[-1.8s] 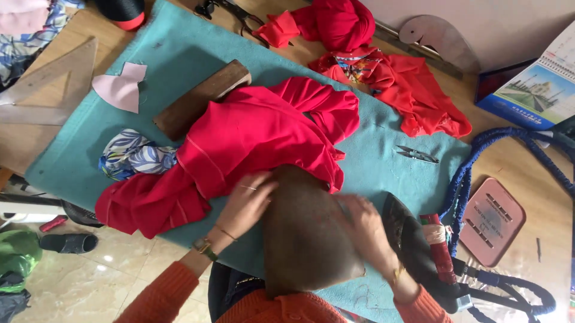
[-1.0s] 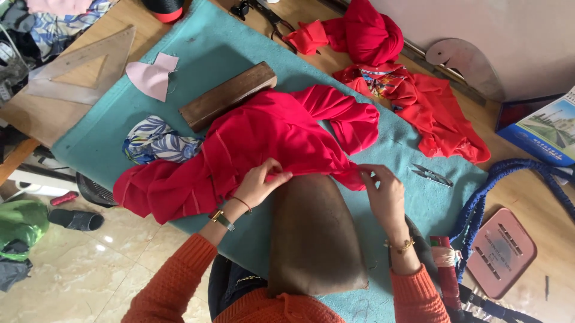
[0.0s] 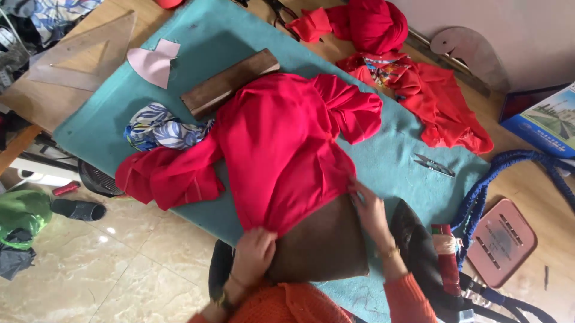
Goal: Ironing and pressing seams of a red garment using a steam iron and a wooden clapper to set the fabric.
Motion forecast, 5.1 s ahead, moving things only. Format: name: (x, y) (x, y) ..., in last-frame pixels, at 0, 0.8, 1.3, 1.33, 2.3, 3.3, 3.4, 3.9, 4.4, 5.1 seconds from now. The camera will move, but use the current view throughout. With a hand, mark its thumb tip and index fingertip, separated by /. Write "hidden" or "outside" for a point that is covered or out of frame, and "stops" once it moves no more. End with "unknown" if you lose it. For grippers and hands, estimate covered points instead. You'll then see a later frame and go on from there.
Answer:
steam iron: (429, 260) (429, 260) (428, 260) (425, 259) (334, 176) (316, 196) (324, 213) (313, 228) (332, 233) (308, 216)
left hand: (271, 239)/(274, 235) (276, 253)/(264, 228) (305, 198)/(309, 175) (306, 195)/(311, 172) (293, 190)/(288, 165) (259, 261)/(259, 241) (249, 254)/(252, 244) (253, 247)/(253, 253) (252, 249)/(252, 251) (249, 253)/(249, 253)
right hand: (352, 193)/(350, 177) (375, 246)/(385, 226) (432, 245)/(439, 231) (431, 245)/(435, 235) (336, 173)/(350, 168) (330, 204)/(343, 186) (341, 225)/(354, 209) (325, 247)/(339, 225) (361, 246)/(364, 238) (333, 232)/(339, 231)

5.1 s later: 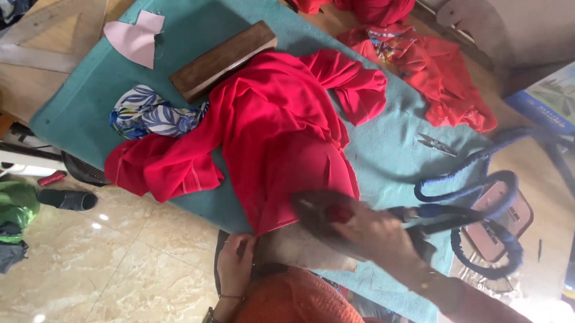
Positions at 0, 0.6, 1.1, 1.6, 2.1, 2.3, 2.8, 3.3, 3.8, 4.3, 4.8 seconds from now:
steam iron: (343, 224) (341, 158) (362, 220) (366, 203) (343, 163) (343, 178) (347, 221) (369, 249) (436, 252) stops
wooden clapper block: (224, 60) (224, 60) (224, 60) (224, 60) (224, 60) (230, 57) (216, 30) (318, 184) (325, 187) (315, 174) (166, 78)
left hand: (252, 242)/(252, 242) (251, 242)/(251, 243) (255, 225)/(252, 212) (290, 187)/(290, 163) (230, 71)/(219, 50) (236, 71)/(215, 45) (226, 49)/(196, 18) (328, 198)/(320, 164) (339, 194)/(332, 163) (324, 184)/(310, 154) (184, 89)/(170, 58)
right hand: (341, 220)/(346, 219) (339, 127)/(354, 121) (359, 210)/(376, 203) (362, 182)/(379, 185) (332, 132)/(348, 135) (332, 158)/(347, 155) (334, 227)/(351, 218) (365, 263)/(379, 249) (430, 243)/(441, 243) (445, 230)/(466, 213) (364, 251)/(381, 231)

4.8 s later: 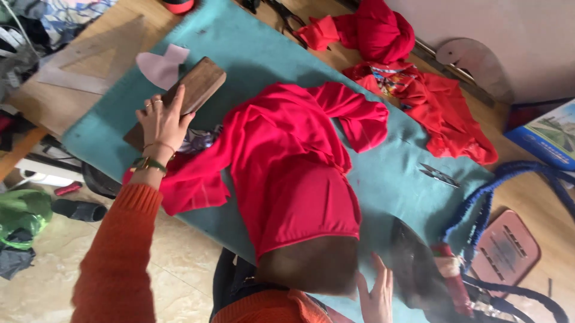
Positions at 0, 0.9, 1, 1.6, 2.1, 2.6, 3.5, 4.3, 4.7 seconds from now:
red garment: (283, 161) (268, 155) (270, 154) (269, 148) (269, 136) (272, 132) (278, 147) (280, 167) (278, 166)
steam iron: (431, 274) (431, 274) (431, 274) (431, 274) (431, 274) (431, 274) (431, 274) (431, 274) (423, 281)
wooden clapper block: (177, 103) (182, 86) stops
left hand: (192, 113)/(181, 86) (261, 208)/(260, 193) (265, 214)/(261, 204) (240, 166)/(235, 168) (278, 171)/(283, 164) (284, 159)/(279, 144) (259, 165)/(259, 160) (273, 262)/(282, 256) (271, 261)/(284, 257)
right hand: (359, 275)/(376, 255) (356, 206)/(358, 194) (356, 195)/(360, 182) (365, 167)/(364, 160) (369, 161)/(375, 148) (331, 147)/(331, 143) (369, 146)/(369, 141) (412, 243)/(426, 226) (430, 261)/(432, 240)

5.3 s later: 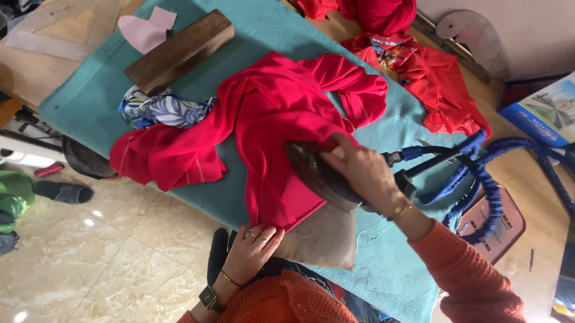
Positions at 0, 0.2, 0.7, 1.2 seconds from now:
steam iron: (334, 175) (336, 181) (331, 189) (323, 206)
right hand: (324, 159)/(334, 135) (330, 163)/(338, 141) (328, 182)/(337, 157) (323, 207)/(334, 181)

